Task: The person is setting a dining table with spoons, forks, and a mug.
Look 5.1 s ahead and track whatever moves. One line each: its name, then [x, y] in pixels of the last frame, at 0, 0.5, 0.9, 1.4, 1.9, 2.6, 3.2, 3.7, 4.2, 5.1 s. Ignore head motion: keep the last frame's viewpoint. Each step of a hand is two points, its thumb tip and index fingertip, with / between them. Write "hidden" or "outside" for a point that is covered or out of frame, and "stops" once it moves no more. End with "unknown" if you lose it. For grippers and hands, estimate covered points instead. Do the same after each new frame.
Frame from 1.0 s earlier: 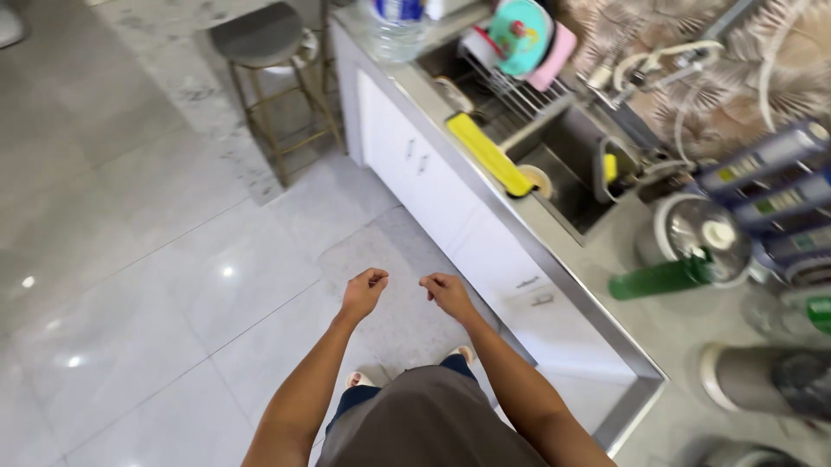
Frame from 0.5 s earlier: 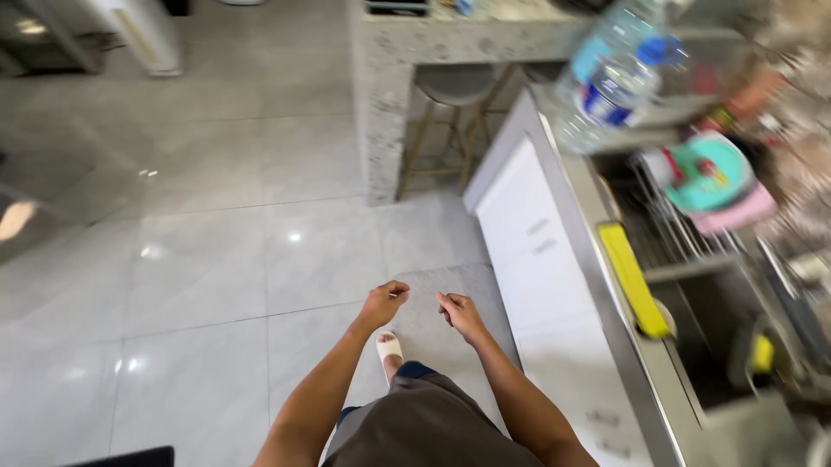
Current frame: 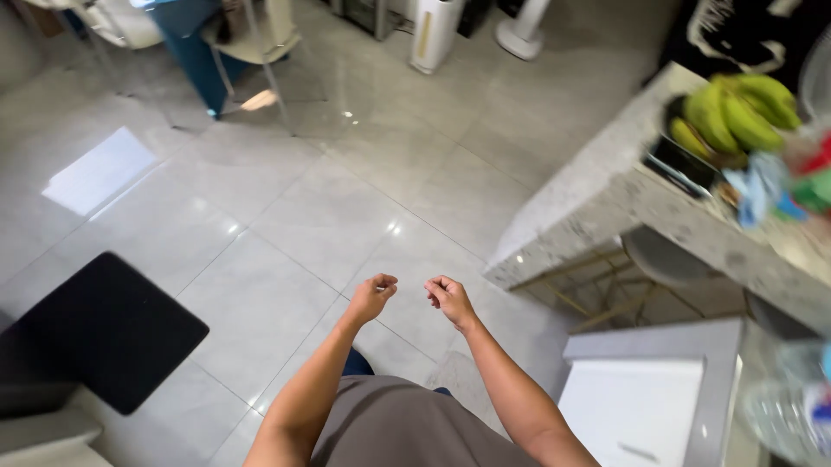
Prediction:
small white mug: hidden hidden hidden outside outside outside outside outside outside [396, 112]
left hand: [394, 286]/[395, 280] [290, 169]/[291, 167] [257, 73]/[259, 73] outside outside outside outside outside outside [374, 44]/[399, 54]
right hand: [426, 282]/[426, 289] [314, 171]/[317, 177] [291, 97]/[292, 104] outside outside outside outside outside outside [372, 70]/[371, 75]

